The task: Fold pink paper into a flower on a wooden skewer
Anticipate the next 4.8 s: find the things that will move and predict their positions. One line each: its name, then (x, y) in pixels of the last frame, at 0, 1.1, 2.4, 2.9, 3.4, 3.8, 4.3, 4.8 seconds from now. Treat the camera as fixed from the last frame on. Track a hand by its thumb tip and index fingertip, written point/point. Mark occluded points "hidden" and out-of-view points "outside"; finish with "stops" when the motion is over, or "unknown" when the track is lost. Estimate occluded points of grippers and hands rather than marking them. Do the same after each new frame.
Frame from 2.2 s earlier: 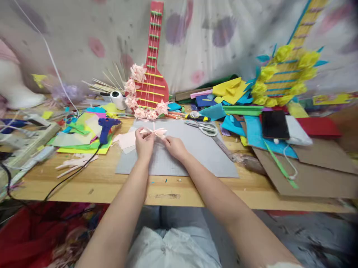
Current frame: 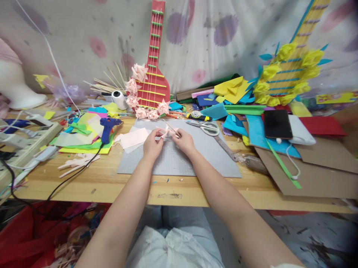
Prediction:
wooden skewer: (172, 130) (163, 133) (165, 134) (168, 133) (167, 130) (167, 126) stops
left hand: (162, 139)/(162, 130) (165, 142)/(165, 131) (163, 138)/(166, 133) (163, 138)/(165, 137) (162, 135)/(163, 135) (162, 134)/(163, 137) stops
right hand: (174, 136)/(175, 138) (169, 138)/(165, 134) (169, 139)/(164, 135) (169, 138)/(166, 137) (168, 139)/(168, 140) (168, 136)/(169, 138) stops

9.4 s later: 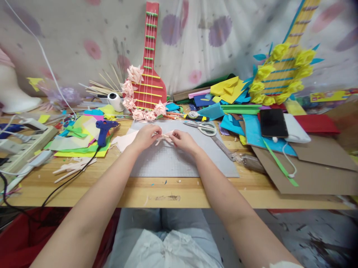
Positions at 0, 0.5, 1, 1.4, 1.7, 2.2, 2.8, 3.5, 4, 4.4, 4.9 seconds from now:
wooden skewer: (163, 136) (163, 137) (163, 139) (162, 140) (161, 139) (162, 139) (161, 139) (160, 139) (157, 140) (159, 142) (159, 143)
left hand: (161, 135)/(161, 136) (161, 137)/(161, 137) (166, 143)/(163, 141) (164, 141)/(162, 140) (162, 141)/(162, 139) (162, 140)/(163, 135) (164, 141)/(164, 138) (162, 140)/(160, 138) (161, 146)/(159, 134) (160, 144)/(160, 140) (159, 142)/(158, 142)

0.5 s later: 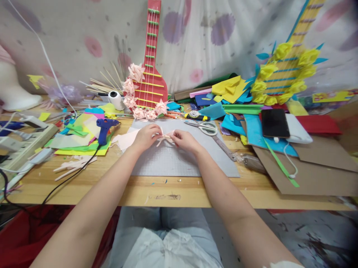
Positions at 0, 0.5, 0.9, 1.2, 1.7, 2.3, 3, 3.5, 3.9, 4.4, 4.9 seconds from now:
left hand: (162, 136)/(162, 136) (166, 143)/(164, 140) (165, 140)/(163, 139) (163, 140)/(163, 138) (163, 139)/(164, 134) (165, 140)/(164, 137) (163, 140)/(161, 137) (162, 145)/(159, 133) (161, 143)/(160, 139) stops

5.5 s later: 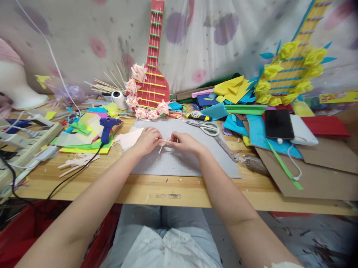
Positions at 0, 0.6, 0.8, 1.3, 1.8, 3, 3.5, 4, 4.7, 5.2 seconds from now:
pink paper flower: (165, 143) (163, 143) (164, 142) (164, 143) (164, 142) (163, 141) (162, 138) (161, 135) (163, 132) (163, 133)
wooden skewer: (163, 141) hidden hidden hidden hidden hidden hidden hidden (158, 133) (157, 134)
right hand: (167, 144)/(171, 143) (165, 141)/(165, 141) (165, 141)/(165, 141) (166, 142)/(166, 143) (167, 143)/(167, 143) (167, 142)/(168, 144) (165, 142)/(166, 143) (165, 139)/(165, 138) (166, 135)/(164, 136) (164, 136)/(163, 139)

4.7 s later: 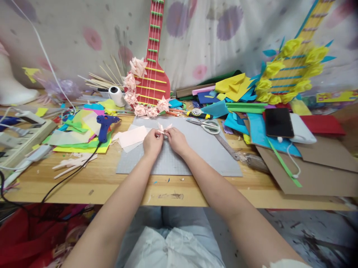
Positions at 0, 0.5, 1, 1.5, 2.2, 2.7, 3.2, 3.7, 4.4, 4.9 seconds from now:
right hand: (166, 134)/(165, 134) (164, 134)/(163, 137) (166, 134)/(165, 138) (166, 133)/(165, 136) (163, 136)/(163, 137) (162, 137)/(163, 138) (170, 134)/(170, 132) (167, 136)/(168, 132) (166, 137)/(167, 124) (167, 138)/(168, 124)

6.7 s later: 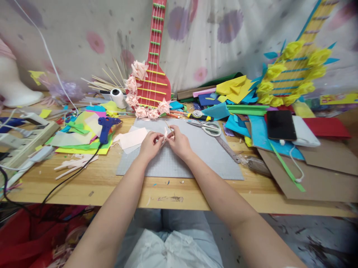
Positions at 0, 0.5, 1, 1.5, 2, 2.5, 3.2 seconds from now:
left hand: (163, 138)/(164, 137) (163, 139)/(163, 140) (164, 139)/(157, 131) (167, 139)/(162, 136) (167, 141)/(167, 140) (166, 140)/(165, 141) (165, 138)/(164, 137)
right hand: (167, 139)/(167, 128) (176, 131)/(173, 132) (172, 137)/(170, 135) (168, 140)/(171, 141) (169, 137)/(171, 140) (170, 137)/(171, 139) (169, 141)/(169, 141)

